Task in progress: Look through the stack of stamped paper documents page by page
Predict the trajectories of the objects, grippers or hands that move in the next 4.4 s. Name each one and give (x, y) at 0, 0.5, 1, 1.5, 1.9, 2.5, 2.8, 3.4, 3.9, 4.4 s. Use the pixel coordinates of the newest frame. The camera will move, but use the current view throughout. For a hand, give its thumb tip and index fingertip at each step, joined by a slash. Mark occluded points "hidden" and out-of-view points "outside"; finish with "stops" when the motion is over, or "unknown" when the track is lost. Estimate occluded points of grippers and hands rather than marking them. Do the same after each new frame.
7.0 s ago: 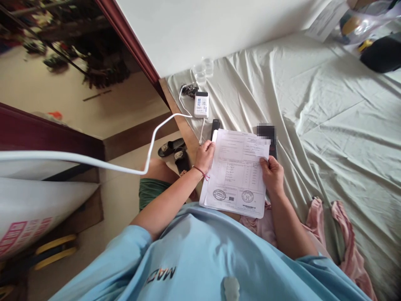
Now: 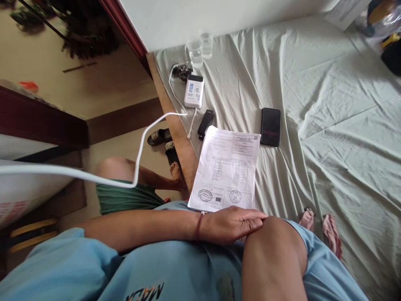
single stamped paper sheet: hidden hidden hidden hidden (231, 169) (232, 166) (237, 164) (260, 175) (235, 167) (236, 170)
left hand: (268, 224)/(275, 220) (239, 201)/(246, 202) (213, 176)/(221, 174) (214, 177)/(221, 173) (204, 168)/(209, 166) (198, 159)/(202, 154) (199, 158)/(202, 154) (209, 162)/(201, 161) (201, 160)/(203, 159) (202, 162)/(208, 161)

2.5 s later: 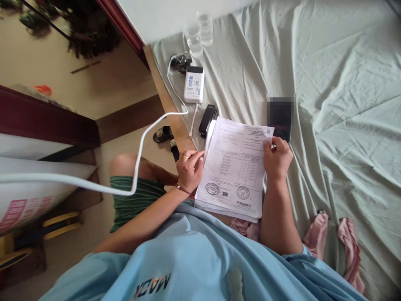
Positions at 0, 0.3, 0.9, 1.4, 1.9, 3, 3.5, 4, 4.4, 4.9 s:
single stamped paper sheet: (236, 166) (241, 163) (268, 176) (240, 166) (240, 169) hidden hidden hidden hidden hidden
left hand: (201, 157)/(204, 152) (201, 157)/(205, 152) (212, 160)/(204, 159) (203, 159)/(206, 157) (204, 160)/(211, 159) (204, 158)/(204, 150) (204, 158)/(203, 154) (207, 155)/(204, 154) (203, 154)/(203, 156) (205, 152)/(208, 145)
right hand: (268, 143)/(266, 144) (277, 140)/(272, 139) (285, 139)/(285, 140) (271, 139)/(271, 143) (270, 138)/(272, 146) (276, 141)/(272, 142) (277, 144)/(276, 149) stops

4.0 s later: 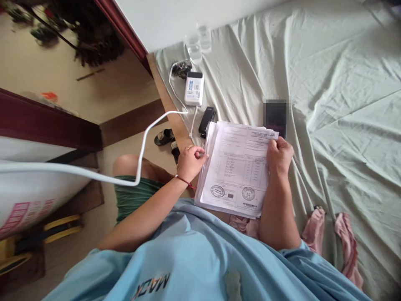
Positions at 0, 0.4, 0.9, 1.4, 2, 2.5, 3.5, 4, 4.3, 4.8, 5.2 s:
left hand: (206, 155)/(204, 154) (203, 154)/(203, 156) (205, 152)/(207, 145) (208, 150)/(208, 146) (211, 152)/(210, 152) (212, 153)/(209, 152) (213, 151)/(207, 151) (212, 151)/(207, 152) (208, 151)/(205, 151) (211, 153)/(204, 152) (210, 154)/(202, 152)
right hand: (274, 143)/(273, 149) (273, 143)/(274, 149) (272, 143)/(274, 149) (271, 144)/(273, 149) (270, 143)/(273, 149) (270, 143)/(273, 149) (270, 143)/(273, 149) (268, 142)/(268, 144) (274, 138)/(273, 139) (271, 144)/(271, 148) (273, 144)/(272, 146)

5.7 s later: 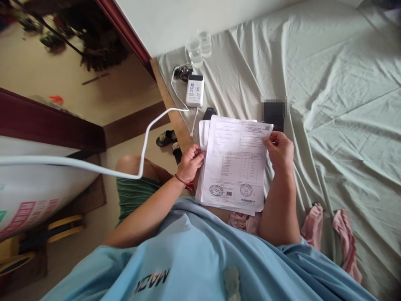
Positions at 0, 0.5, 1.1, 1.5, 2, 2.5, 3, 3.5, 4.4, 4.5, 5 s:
left hand: (207, 155)/(201, 153) (208, 152)/(205, 155) (208, 149)/(206, 155) (208, 149)/(207, 154) (210, 147)/(206, 155) (207, 148)/(207, 154) (207, 149)/(206, 155) (204, 148)/(207, 153) (214, 152)/(210, 156) (215, 155)/(212, 158) (213, 147)/(214, 146)
right hand: (264, 139)/(264, 138) (262, 139)/(261, 140) (262, 139)/(261, 140) (266, 138)/(264, 138) (264, 140)/(260, 139) (262, 140)/(259, 139) (262, 139)/(259, 139) (259, 140)/(257, 132) (254, 139)/(249, 136) (257, 136)/(253, 129) (257, 133)/(251, 133)

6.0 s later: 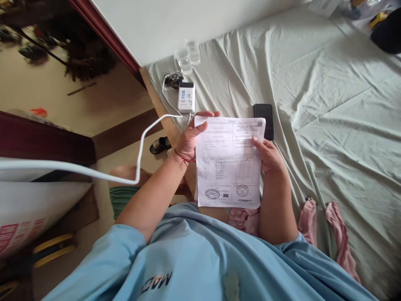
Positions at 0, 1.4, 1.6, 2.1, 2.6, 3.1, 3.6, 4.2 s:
stack of stamped paper documents: (229, 162) (233, 152) (232, 153) (232, 159) (228, 157) (230, 160) (230, 161) (231, 165)
left hand: (209, 119)/(214, 114) (205, 137)/(206, 141) (207, 137)/(206, 141) unknown
right hand: (252, 138)/(247, 140) (269, 131)/(260, 125) (267, 132)/(258, 128) (256, 133)/(251, 135) (254, 137)/(250, 133) (255, 138)/(250, 135) (255, 138)/(248, 137) (258, 137)/(251, 135)

